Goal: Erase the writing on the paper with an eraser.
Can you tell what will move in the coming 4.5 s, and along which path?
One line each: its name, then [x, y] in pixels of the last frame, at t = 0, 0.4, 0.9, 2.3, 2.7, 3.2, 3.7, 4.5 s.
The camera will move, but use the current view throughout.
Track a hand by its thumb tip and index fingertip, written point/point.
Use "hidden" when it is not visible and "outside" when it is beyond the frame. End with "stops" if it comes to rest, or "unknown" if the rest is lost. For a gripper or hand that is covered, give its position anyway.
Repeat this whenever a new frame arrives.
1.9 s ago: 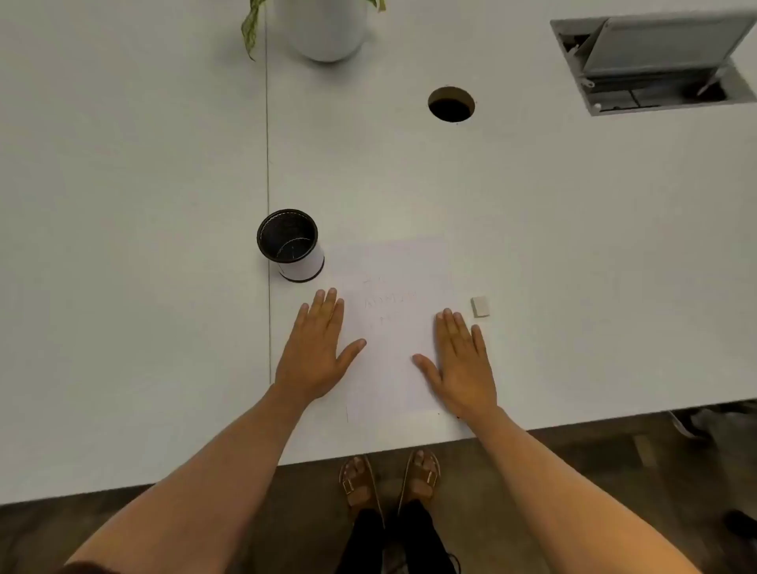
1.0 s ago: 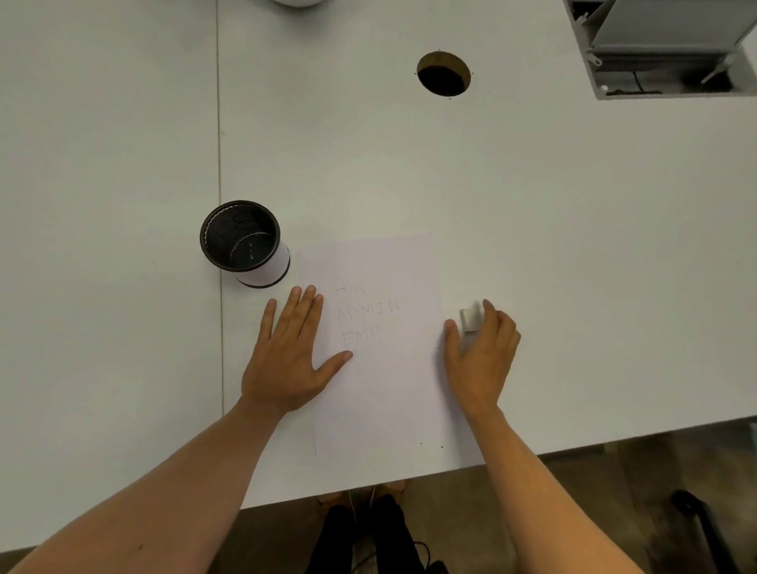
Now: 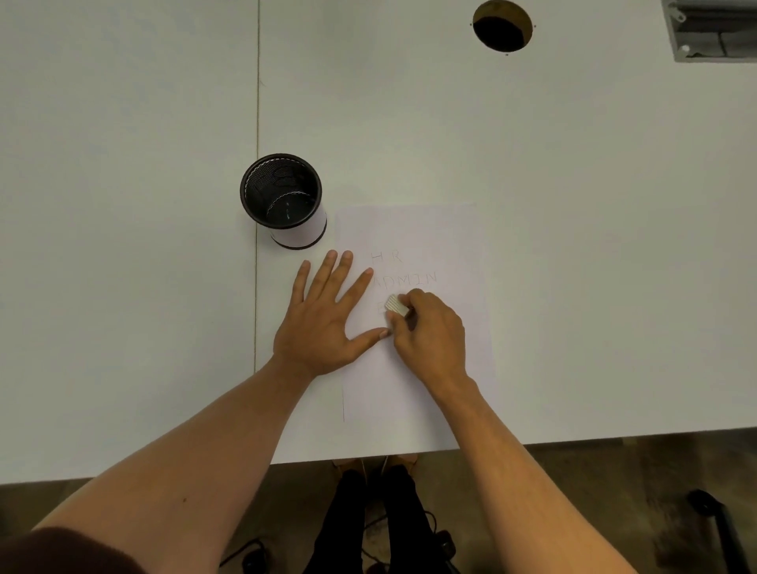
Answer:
small white eraser: [397, 305] [392, 297] [386, 313] [399, 309] [388, 308] [384, 312] [403, 311] [417, 305]
right hand: [392, 310]/[400, 305] [386, 299]/[393, 292] [382, 317]/[386, 311] [394, 308]/[400, 309] [386, 306]/[393, 307] [380, 311]/[389, 313] [397, 311]/[405, 314] [411, 307]/[419, 312]

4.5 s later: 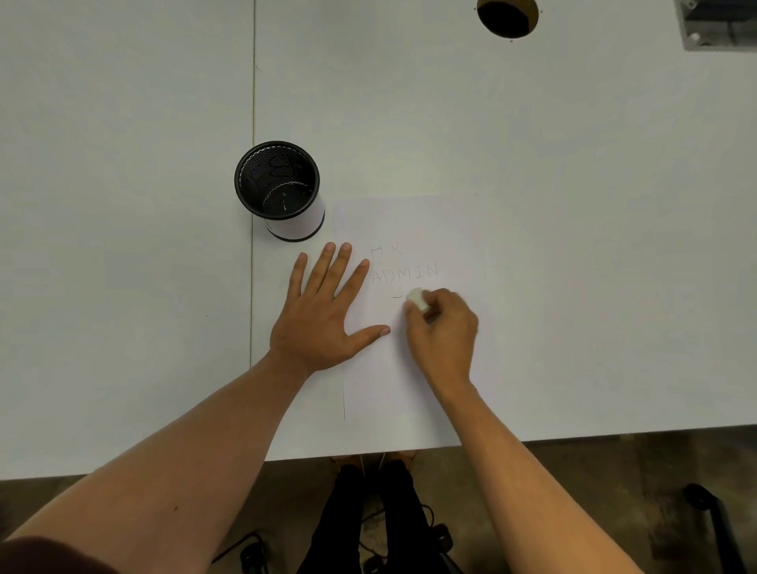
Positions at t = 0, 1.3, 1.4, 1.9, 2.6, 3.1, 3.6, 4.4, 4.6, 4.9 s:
small white eraser: [418, 299] [431, 297] [414, 307] [429, 292] [407, 292] [403, 282] [399, 269] [381, 275] [394, 268] [372, 278]
right hand: [411, 301]/[419, 306] [423, 296]/[431, 303] [406, 308]/[414, 313] [422, 293]/[429, 298] [403, 293]/[410, 297] [400, 285]/[406, 287] [393, 272]/[400, 275] [379, 276]/[386, 277] [388, 270]/[395, 271] [370, 277]/[377, 279]

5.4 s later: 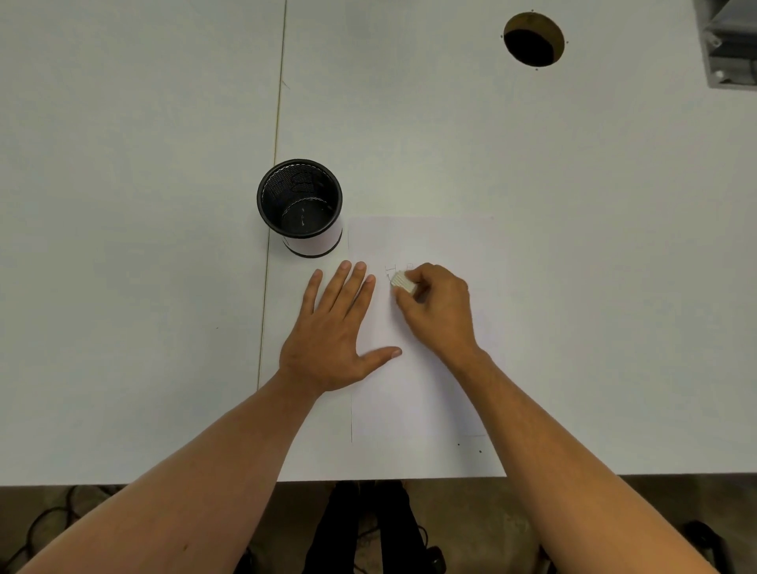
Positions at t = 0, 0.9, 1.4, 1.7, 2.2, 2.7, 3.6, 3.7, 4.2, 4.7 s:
small white eraser: [403, 282] [397, 308] [406, 285] [404, 292] [423, 288] [408, 307] [426, 291] [407, 302] [409, 314] [432, 310]
right hand: [398, 285]/[405, 282] [390, 311]/[396, 305] [402, 284]/[407, 281] [399, 292]/[405, 289] [419, 289]/[425, 291] [402, 308]/[407, 303] [420, 289]/[428, 291] [400, 304]/[408, 304] [403, 317]/[409, 313] [426, 309]/[434, 313]

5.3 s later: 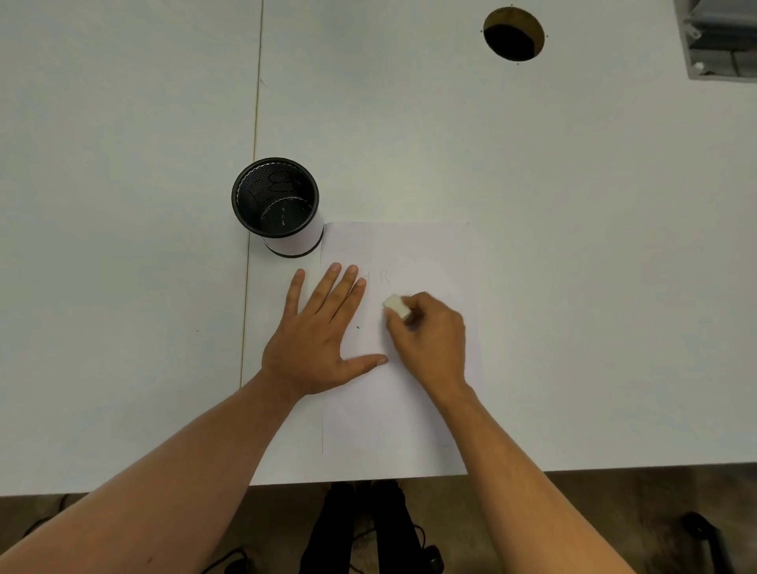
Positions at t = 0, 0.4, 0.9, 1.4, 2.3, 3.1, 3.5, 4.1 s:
small white eraser: [397, 308] [406, 299] [404, 308] [396, 312] [396, 294] [381, 324] [398, 319] [403, 302]
right hand: [392, 305]/[401, 308] [399, 300]/[408, 304] [397, 307]/[408, 312] [389, 314]/[398, 318] [390, 297]/[399, 296] [377, 329]/[386, 328] [394, 324]/[404, 324] [399, 306]/[408, 315]

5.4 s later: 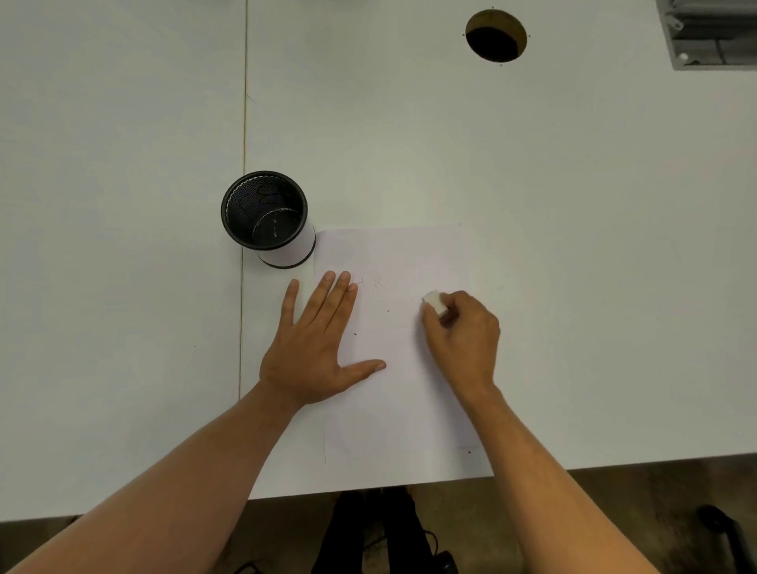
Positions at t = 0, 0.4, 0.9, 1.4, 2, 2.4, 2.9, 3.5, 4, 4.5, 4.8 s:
small white eraser: [434, 303] [425, 309] [403, 323] [432, 297] [373, 330] [378, 325] [380, 347] [380, 324] [377, 312] [378, 304] [376, 300]
right hand: [432, 303]/[441, 312] [418, 316]/[426, 322] [398, 327]/[408, 333] [426, 296]/[435, 302] [368, 335]/[375, 328] [371, 330]/[380, 325] [373, 354]/[385, 350] [376, 331]/[381, 323] [374, 317]/[377, 304] [373, 307]/[377, 294] [371, 303]/[375, 292]

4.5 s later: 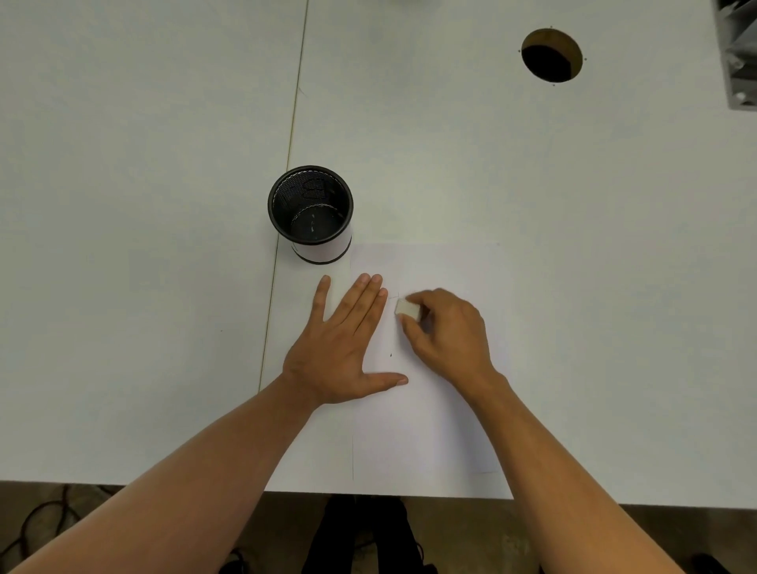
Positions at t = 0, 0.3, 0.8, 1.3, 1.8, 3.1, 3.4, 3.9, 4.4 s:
small white eraser: [408, 310] [406, 306] [406, 309] [406, 314] [395, 313] [405, 296] [404, 310] [400, 292] [405, 282]
right hand: [403, 313]/[407, 300] [402, 309]/[406, 297] [399, 310]/[404, 299] [400, 318]/[406, 306] [389, 315]/[395, 303] [401, 296]/[409, 286] [397, 310]/[404, 299] [395, 293]/[403, 282] [401, 280]/[408, 272]

